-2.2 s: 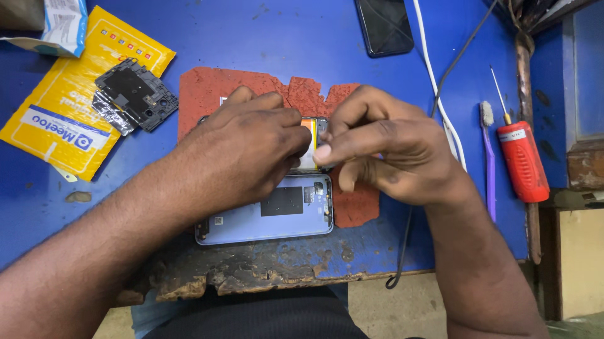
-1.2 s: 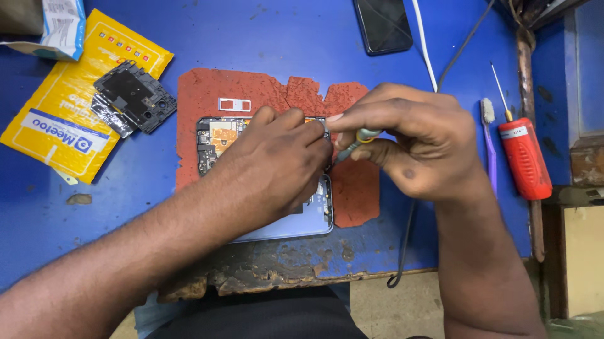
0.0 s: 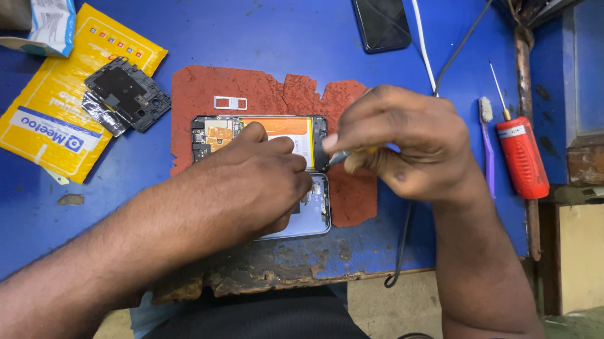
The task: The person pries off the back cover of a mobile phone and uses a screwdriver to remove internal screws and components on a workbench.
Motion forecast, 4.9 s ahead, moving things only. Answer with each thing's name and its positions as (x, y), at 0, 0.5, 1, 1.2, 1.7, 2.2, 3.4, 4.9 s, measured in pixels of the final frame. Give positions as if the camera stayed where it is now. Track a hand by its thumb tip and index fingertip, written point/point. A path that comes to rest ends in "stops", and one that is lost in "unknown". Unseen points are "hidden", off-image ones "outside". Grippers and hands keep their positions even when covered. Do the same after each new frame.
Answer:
gray-green precision screwdriver: (350, 152) (350, 154) (354, 160) (356, 163) (360, 169) (357, 166) (349, 160) (409, 102)
left hand: (285, 211)/(295, 190) (284, 197)/(303, 175) (288, 166)/(290, 155) (287, 164)/(287, 156) (287, 162)/(286, 155) (287, 162)/(286, 156) (284, 162)/(283, 155) (298, 190)/(293, 176)
right hand: (346, 151)/(334, 137) (343, 158)/(337, 140) (353, 169)/(330, 173) (359, 168)/(329, 169) (356, 165)/(338, 169) (354, 173)/(343, 170) (349, 153)/(341, 143) (413, 108)/(451, 56)

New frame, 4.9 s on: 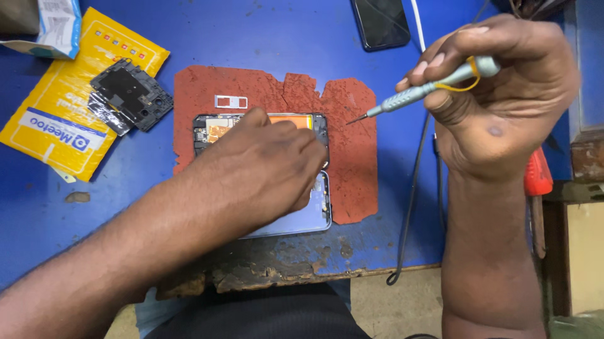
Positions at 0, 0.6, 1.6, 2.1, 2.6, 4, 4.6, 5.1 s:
gray-green precision screwdriver: (425, 90) (421, 82) (392, 84) (384, 83) (383, 80) (336, 99) stops
light blue phone back cover: (294, 218) (294, 218) (294, 218) (294, 218) (294, 218) (267, 207) (322, 24) (315, 19)
left hand: (306, 182)/(301, 167) (232, 102)/(231, 91) (235, 160)/(227, 148) (247, 156)/(235, 140) (243, 153)/(231, 137) (166, 63)/(144, 61) (174, 60)/(154, 61) (187, 60)/(169, 58)
right hand: (429, 97)/(472, 42) (427, 87)/(470, 39) (394, 92)/(430, 46) (383, 87)/(409, 45) (382, 80)/(401, 41) (300, 252)/(307, 238) (339, 80)/(351, 70) (334, 59)/(340, 46)

